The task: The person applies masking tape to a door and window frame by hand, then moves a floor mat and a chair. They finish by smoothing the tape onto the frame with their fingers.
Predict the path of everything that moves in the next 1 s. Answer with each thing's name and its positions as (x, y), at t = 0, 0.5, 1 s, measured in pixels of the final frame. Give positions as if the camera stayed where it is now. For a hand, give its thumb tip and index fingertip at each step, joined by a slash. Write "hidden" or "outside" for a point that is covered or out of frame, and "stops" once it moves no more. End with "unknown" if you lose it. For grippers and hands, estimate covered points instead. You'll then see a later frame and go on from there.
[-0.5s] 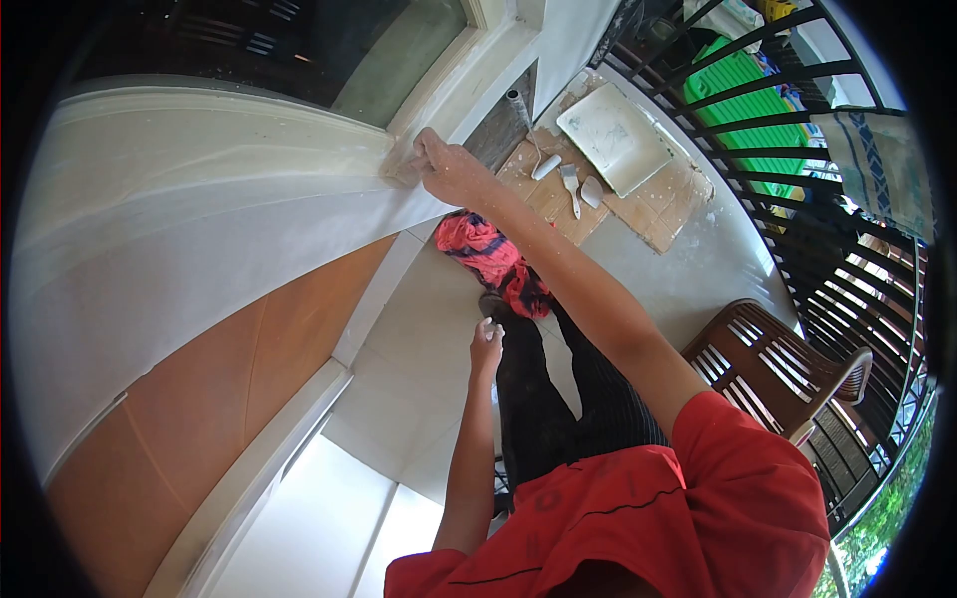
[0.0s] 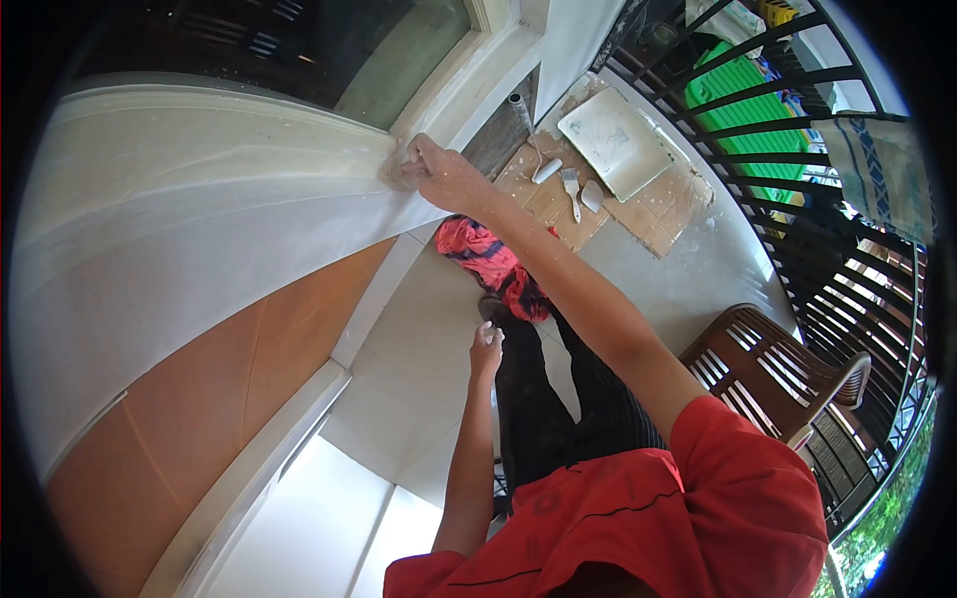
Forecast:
small grey piece of sandpaper: (408, 164) (517, 225) (605, 253)
small white folded scrap: (487, 332) (486, 331) (436, 363)
left hand: (501, 330)/(489, 322) (498, 331)/(487, 323) (449, 356)/(439, 354)
right hand: (422, 171)/(419, 157) (507, 230)/(519, 226) (586, 258)/(595, 264)

